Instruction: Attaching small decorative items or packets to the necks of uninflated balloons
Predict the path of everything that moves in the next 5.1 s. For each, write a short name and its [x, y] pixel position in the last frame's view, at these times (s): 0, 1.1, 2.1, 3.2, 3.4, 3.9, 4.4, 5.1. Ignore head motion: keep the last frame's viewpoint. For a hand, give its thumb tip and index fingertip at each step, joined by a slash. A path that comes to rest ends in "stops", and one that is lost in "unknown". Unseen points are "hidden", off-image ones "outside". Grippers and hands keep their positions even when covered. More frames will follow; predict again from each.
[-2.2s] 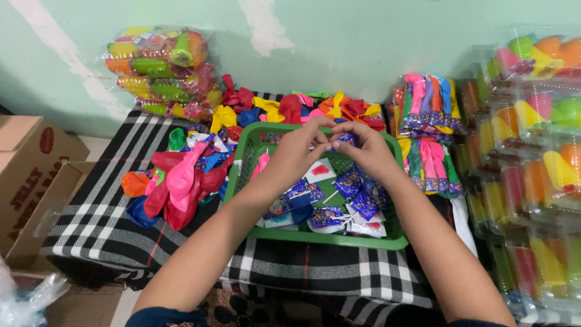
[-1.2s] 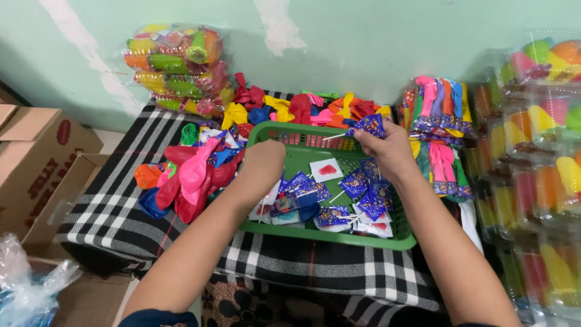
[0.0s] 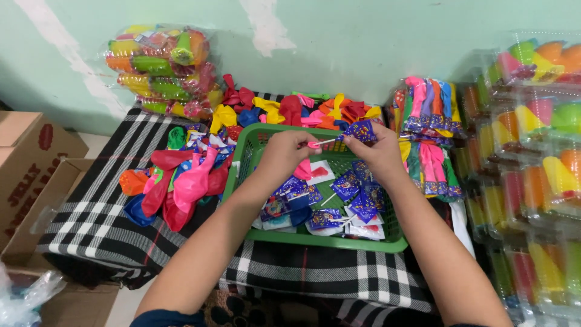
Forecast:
blue lollipop packet: [360, 133] [343, 142] [340, 126] [337, 132] [334, 133] [340, 134] [340, 133] hidden
pink balloon: [303, 168] [317, 168] [321, 171] [331, 180] [325, 176] [319, 169] [313, 177] [238, 177]
left hand: [316, 155]/[317, 147] [326, 152]/[328, 147] [330, 146]/[333, 144] [331, 150]/[331, 145] [324, 142]/[324, 140] [334, 154]/[331, 138] [328, 146]/[328, 126] [224, 173]/[225, 165]
right hand: [347, 140]/[355, 136] [333, 153]/[341, 151] [337, 141]/[338, 142] [341, 145]/[345, 144] [342, 147]/[345, 147] [340, 141]/[345, 123] [356, 131]/[352, 126] [361, 177]/[356, 170]

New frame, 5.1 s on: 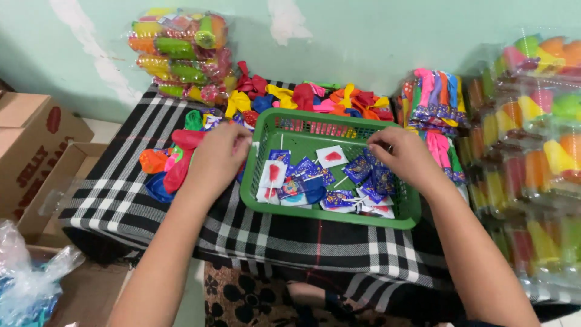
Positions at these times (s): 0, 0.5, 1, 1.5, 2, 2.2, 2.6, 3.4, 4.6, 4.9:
pink balloon: [264, 148] [209, 149] stops
dark blue balloon: [314, 191] [308, 188] [330, 161] [301, 149] [292, 136] [288, 132] [288, 134] [287, 134] [293, 143] [293, 143]
blue lollipop packet: [358, 170] hidden hidden hidden hidden hidden [328, 178] [334, 153] [323, 154] [314, 154]
left hand: [249, 145]/[249, 138] [304, 188]/[303, 179] [323, 160]/[327, 150] [301, 143]/[312, 133] [288, 136]/[294, 133] [284, 134]/[290, 132] [285, 136]/[289, 133] [283, 135]/[289, 134] [303, 150]/[293, 140] [304, 149]/[292, 139]
right hand: [374, 149]/[369, 143] [336, 188]/[335, 185] [330, 160]/[328, 148] [339, 158]/[329, 151] [323, 186]/[315, 168] [321, 186]/[321, 171] [325, 192]/[320, 179] [336, 145]/[330, 135] [315, 149]/[314, 146] [305, 164]/[306, 150]

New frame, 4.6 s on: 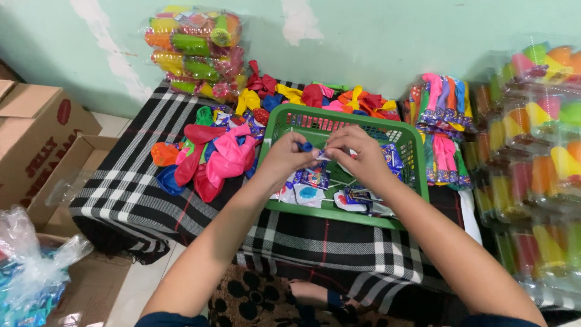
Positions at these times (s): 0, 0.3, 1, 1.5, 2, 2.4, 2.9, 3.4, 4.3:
dark blue balloon: [305, 146] [305, 146] [313, 145] [319, 164] [318, 177] [321, 176] [322, 178] [331, 176] [331, 185]
blue lollipop packet: [334, 159] [326, 158] [339, 150] [347, 179] [372, 134] [371, 138] [356, 144] [342, 126] [348, 138]
left hand: [315, 153]/[304, 143] [316, 152]/[305, 142] [325, 158]/[315, 139] [324, 176]/[327, 162] [327, 162]/[326, 159] [329, 163]/[329, 160] [336, 158]/[336, 156] [338, 152]/[340, 161] [333, 150]/[338, 155]
right hand: [327, 152]/[327, 150] [318, 166]/[320, 153] [330, 156]/[330, 135] [339, 185]/[331, 174] [360, 145]/[364, 141] [355, 150]/[361, 144] [346, 157]/[351, 151] [363, 135]/[365, 123] [352, 151]/[354, 147]

